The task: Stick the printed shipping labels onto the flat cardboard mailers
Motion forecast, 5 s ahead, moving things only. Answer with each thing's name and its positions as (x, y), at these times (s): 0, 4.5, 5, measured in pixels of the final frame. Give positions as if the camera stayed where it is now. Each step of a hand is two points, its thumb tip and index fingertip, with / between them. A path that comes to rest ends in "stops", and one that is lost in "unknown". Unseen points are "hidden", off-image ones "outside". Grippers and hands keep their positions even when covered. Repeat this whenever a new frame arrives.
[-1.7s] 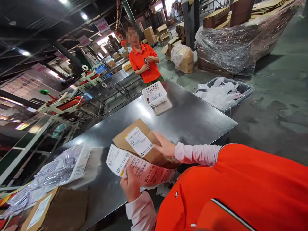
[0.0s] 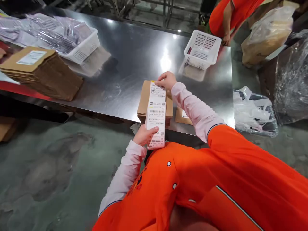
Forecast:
strip of shipping labels: (156, 125) hidden (128, 130)

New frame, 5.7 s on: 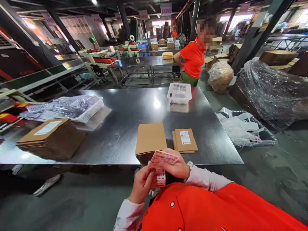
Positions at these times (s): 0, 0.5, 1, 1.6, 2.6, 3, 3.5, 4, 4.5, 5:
strip of shipping labels: (159, 167) (163, 166) (159, 165) (156, 160) (152, 157) (134, 176) (146, 145) (136, 140) (139, 147) (140, 147)
flat cardboard mailer: (151, 138) (151, 138) (151, 138) (151, 138) (151, 138) (151, 138) (155, 138) (154, 132) (151, 132) (186, 119)
white shipping label: hidden (163, 163) (155, 142) (155, 142) (154, 134) (152, 137) (154, 135) (153, 131) (149, 130) (187, 118)
left hand: (156, 174)/(157, 174) (162, 160)/(160, 164) (164, 169)/(163, 167) (160, 172)/(160, 169) (157, 171)/(157, 164) (141, 191)/(143, 186) (142, 136)/(143, 136) (135, 138)/(137, 136) (142, 149)/(142, 149) (145, 154)/(144, 151)
right hand: (156, 169)/(152, 160) (163, 158)/(162, 159) (151, 133)/(153, 132) (148, 128)/(156, 135) (151, 129)/(152, 123) (145, 139)/(144, 129) (159, 139)/(166, 134) (160, 137)/(164, 135) (158, 132)/(159, 132) (193, 122)/(192, 122)

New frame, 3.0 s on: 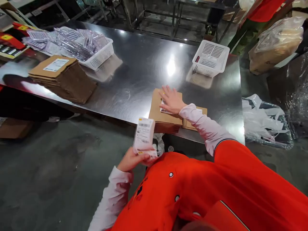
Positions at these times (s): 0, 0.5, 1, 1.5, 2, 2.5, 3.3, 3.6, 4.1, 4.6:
strip of shipping labels: (145, 138) (158, 111) (150, 104) (153, 112) (154, 113) (152, 131) (177, 135) (173, 131) (169, 139) hidden
flat cardboard mailer: (166, 107) (169, 107) (172, 101) (168, 99) (212, 95) (203, 119) (212, 123) stops
white shipping label: (167, 105) (168, 103) (171, 99) (166, 97) (212, 94) (201, 119) (209, 121) stops
white shipping label: hidden hidden hidden hidden hidden hidden (175, 131) (170, 107) (164, 98) (166, 99)
left hand: (151, 153)/(152, 148) (157, 101)/(157, 101) (149, 101)/(151, 99) (157, 116)/(155, 115) (158, 121)/(157, 117) (162, 145)/(162, 144) (176, 128)/(169, 134) (180, 138)/(176, 134) (176, 150)/(173, 144) unknown
right hand: (159, 105)/(159, 93) (174, 110)/(181, 105) (176, 108)/(180, 107) (175, 102)/(175, 102) (218, 101)/(215, 101) (195, 115)/(195, 114) (173, 125)/(176, 125) (165, 97)/(169, 96) (157, 97)/(158, 86) (174, 106)/(179, 104)

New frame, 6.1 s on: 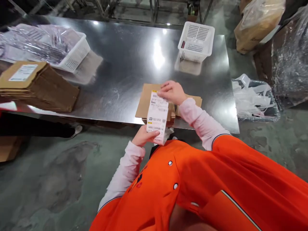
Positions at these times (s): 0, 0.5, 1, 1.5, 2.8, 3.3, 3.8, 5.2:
strip of shipping labels: (157, 123) (151, 130) (145, 119) (136, 103) (162, 122) (147, 101) hidden (159, 124)
flat cardboard mailer: (152, 101) (152, 101) (160, 101) (197, 97) (191, 103) (191, 103) hidden hidden
flat cardboard mailer: hidden hidden hidden (158, 99) (158, 99) (161, 105) (180, 89) (193, 102)
white shipping label: (158, 108) (157, 102) (159, 98) (198, 95) hidden (192, 104) hidden hidden
white shipping label: hidden hidden hidden hidden (159, 95) (160, 105) (184, 87) (193, 100)
left hand: (161, 132)/(160, 127) (149, 150)/(149, 146) unknown
right hand: (157, 95)/(158, 95) (149, 98)/(152, 85) (164, 105)/(171, 101) (198, 98)/(203, 94) (154, 87)/(157, 81) (161, 111)/(156, 107) (191, 95)/(197, 84) (155, 89)/(158, 87)

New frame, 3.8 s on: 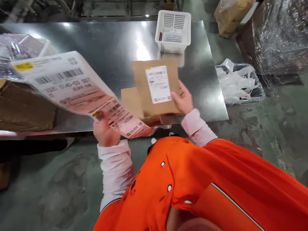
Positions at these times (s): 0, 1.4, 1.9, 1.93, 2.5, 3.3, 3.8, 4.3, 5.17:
strip of shipping labels: hidden (144, 126) (108, 115) (111, 111) (102, 94) (149, 130) (146, 128) (131, 138) (90, 101)
flat cardboard mailer: (157, 87) (173, 97) (173, 97) (173, 97) hidden hidden hidden hidden hidden
flat cardboard mailer: (132, 103) (132, 103) (132, 103) (135, 104) (167, 75) (177, 96) (177, 96) (177, 96) hidden
flat cardboard mailer: hidden hidden hidden hidden (140, 105) (140, 105) (140, 105) (140, 105) (177, 84)
white shipping label: (158, 84) (171, 97) (171, 97) (171, 97) hidden hidden hidden hidden hidden
white shipping label: hidden (139, 100) (138, 99) (138, 99) (169, 73) (175, 94) (175, 94) (175, 94) hidden
white shipping label: hidden hidden hidden hidden hidden (146, 127) (142, 106) (140, 103) (177, 80)
right hand: (170, 91)/(175, 78) (135, 90)/(138, 87) (133, 117)/(126, 110) (134, 116)/(128, 111) (179, 88)/(180, 76) (147, 128)/(145, 126) (134, 97)/(138, 95) (131, 103)/(129, 90) (182, 83)/(186, 75)

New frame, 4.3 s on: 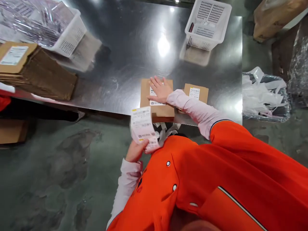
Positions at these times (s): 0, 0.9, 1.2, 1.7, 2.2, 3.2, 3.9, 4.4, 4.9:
strip of shipping labels: (143, 128) (120, 84) (166, 120) (164, 127) (159, 121) hidden (143, 106) (122, 116) (163, 123)
flat cardboard mailer: (157, 98) (202, 85) (199, 100) (199, 100) (199, 100) (199, 100) (199, 100) hidden hidden
flat cardboard mailer: hidden (158, 97) (158, 97) (158, 97) (158, 97) (162, 104) (173, 105) (201, 101) (200, 103)
white shipping label: (157, 95) (202, 81) (200, 97) (200, 97) (200, 97) (200, 97) (200, 97) hidden hidden
white shipping label: hidden hidden hidden (164, 125) (159, 96) (160, 103) (173, 104) (202, 98) (200, 101)
left hand: (149, 138)/(149, 134) (140, 107)/(136, 102) (164, 127)/(158, 120) (162, 122)/(159, 125) (164, 130)/(159, 126) unknown
right hand: (149, 94)/(149, 80) (209, 85)/(213, 77) (167, 125)/(162, 114) (162, 122)/(163, 122) (157, 84)/(160, 84) (164, 105)/(172, 96) (182, 101)/(177, 96) (191, 101)/(197, 93) (159, 124)/(158, 119)

